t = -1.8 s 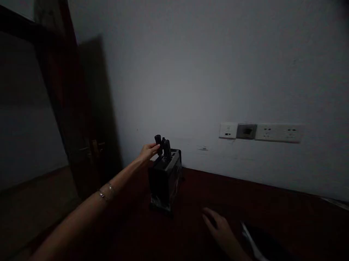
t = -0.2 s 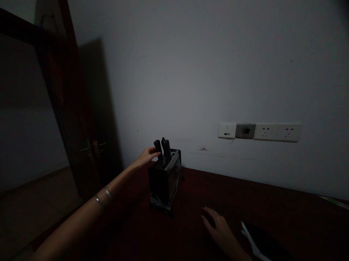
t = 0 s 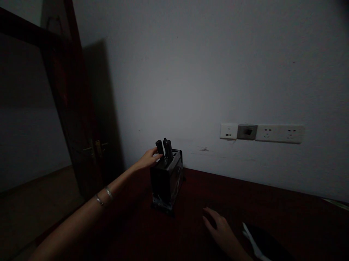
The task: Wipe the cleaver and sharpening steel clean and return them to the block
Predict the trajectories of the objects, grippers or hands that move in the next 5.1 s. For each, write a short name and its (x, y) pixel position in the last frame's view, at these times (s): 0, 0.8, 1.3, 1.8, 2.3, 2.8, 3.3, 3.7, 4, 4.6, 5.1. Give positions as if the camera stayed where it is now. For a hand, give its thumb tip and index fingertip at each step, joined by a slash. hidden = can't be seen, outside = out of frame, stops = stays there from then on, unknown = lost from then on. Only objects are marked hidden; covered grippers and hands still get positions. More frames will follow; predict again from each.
steel cleaver with black handle: (169, 153) (169, 153) (169, 153) (169, 153) (169, 153) (169, 152) (169, 152) (169, 151) (168, 149) (165, 141) (170, 120)
left hand: (163, 156)/(164, 151) (147, 163)/(149, 161) (148, 188)/(149, 181) stops
right hand: (206, 218)/(203, 210) (205, 225)/(201, 212) (205, 225)/(201, 211) (201, 214)/(198, 200) (170, 153)/(174, 146) (166, 156)/(167, 149) (166, 155)/(167, 152) (166, 151)/(167, 148) (165, 145)/(167, 142) (162, 125)/(166, 124) (166, 100)/(172, 98)

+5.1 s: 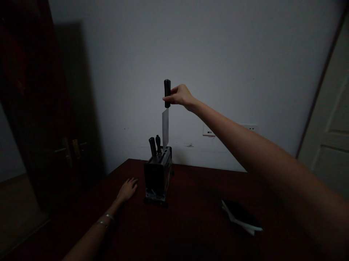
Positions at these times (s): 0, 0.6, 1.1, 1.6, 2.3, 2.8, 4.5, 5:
steel cleaver with black handle: (166, 118) (210, 143) (227, 164) (233, 189) (230, 208) (221, 202) (242, 199) (237, 202)
black and white cloth: (240, 217) (240, 217) (240, 217) (240, 217) (240, 217) (240, 217) (240, 217) (224, 200)
left hand: (137, 184)/(137, 180) (134, 181)/(132, 175) (129, 193)/(129, 193) (207, 215)/(220, 229) (246, 248)/outside (246, 253)/(239, 252) unknown
right hand: (163, 100)/(167, 98) (205, 129)/(204, 124) (233, 170)/(223, 162) (247, 220)/(229, 207) (245, 241)/(229, 229) (240, 199)/(229, 209) (265, 211)/(271, 241) (258, 214)/(267, 243)

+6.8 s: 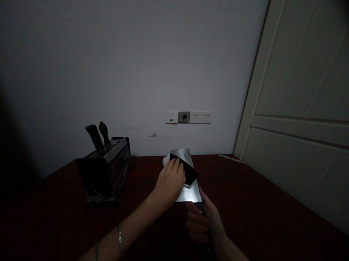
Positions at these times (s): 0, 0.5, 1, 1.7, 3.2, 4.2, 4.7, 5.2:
steel cleaver with black handle: (189, 191) (188, 189) (186, 192) (185, 195) (178, 197) (181, 196) (183, 192) (187, 189)
black and white cloth: (181, 169) (179, 165) (182, 165) (184, 167) (175, 162) (178, 162) stops
left hand: (184, 173)/(184, 164) (186, 173)/(180, 156) (188, 176)/(186, 157) (190, 178)/(188, 157) (181, 170)/(180, 151) (184, 173)/(183, 153) stops
right hand: (197, 189)/(202, 214) (195, 190)/(201, 218) (194, 193)/(199, 221) (194, 194)/(198, 224) (191, 199)/(194, 231) (193, 198)/(196, 229) (195, 196)/(198, 228) (197, 192)/(203, 225)

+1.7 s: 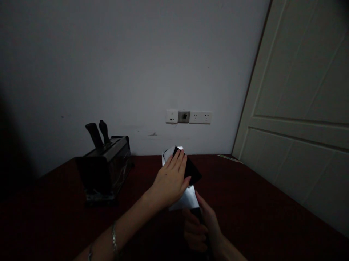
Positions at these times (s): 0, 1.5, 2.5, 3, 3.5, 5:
steel cleaver with black handle: (185, 194) (178, 195) (181, 195) (183, 191) (187, 188) (180, 197)
black and white cloth: (184, 166) (176, 161) (179, 161) (179, 159) (180, 161) hidden
left hand: (190, 177)/(188, 157) (182, 169)/(180, 151) (184, 172)/(184, 152) stops
right hand: (194, 193)/(198, 223) (191, 198)/(195, 230) (193, 197)/(196, 227) (195, 195)/(198, 227) (197, 192)/(203, 223) (192, 198)/(194, 232)

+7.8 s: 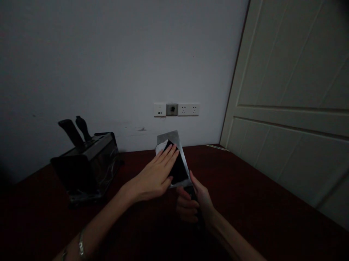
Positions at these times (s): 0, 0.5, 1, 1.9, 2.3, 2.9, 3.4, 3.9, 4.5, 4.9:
steel cleaver with black handle: (179, 168) (180, 166) (177, 167) (176, 167) (175, 174) (176, 169) (183, 166) (181, 168) (181, 169) (179, 171)
black and white cloth: (173, 162) (174, 161) (175, 164) (178, 165) (171, 159) (176, 163) (175, 164) (177, 167) (178, 168) (166, 158)
left hand: (172, 174)/(182, 152) (185, 175)/(176, 149) (185, 178)/(178, 149) (186, 181)/(181, 149) (178, 171)/(176, 145) (180, 177)/(184, 154) (180, 177)/(181, 154) (182, 179)/(183, 157) (180, 180)/(185, 159) (170, 169)/(173, 150)
right hand: (189, 172)/(191, 198) (189, 172)/(191, 199) (187, 173)/(188, 201) (188, 175)/(188, 205) (186, 177)/(187, 208) (187, 175)/(189, 204) (191, 171)/(194, 198) stops

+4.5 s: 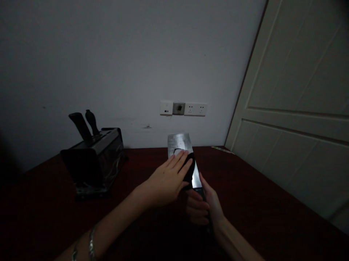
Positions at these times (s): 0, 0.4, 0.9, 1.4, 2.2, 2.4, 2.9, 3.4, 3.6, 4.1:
steel cleaver with black handle: (188, 169) (185, 171) (187, 167) (183, 170) (181, 173) (182, 169) (182, 171) (177, 176) (180, 177) (182, 175)
black and white cloth: (184, 167) (172, 157) (173, 158) (169, 152) (171, 155) (184, 166) (179, 163) (166, 146) (172, 151) (174, 148)
left hand: (186, 180)/(192, 159) (176, 168)/(180, 149) (177, 169)/(181, 149) (173, 164)/(177, 144) (175, 168)/(181, 147) (185, 181)/(194, 159) (182, 177)/(190, 156) (171, 156)/(173, 136) (177, 166)/(184, 145) (181, 164)/(184, 141)
right hand: (197, 174)/(202, 200) (195, 174)/(202, 200) (197, 173)/(202, 199) (193, 175)/(200, 203) (190, 175)/(195, 205) (193, 174)/(199, 202) (192, 175)/(198, 203) (190, 180)/(195, 213) (191, 179)/(196, 210) (193, 178)/(198, 211)

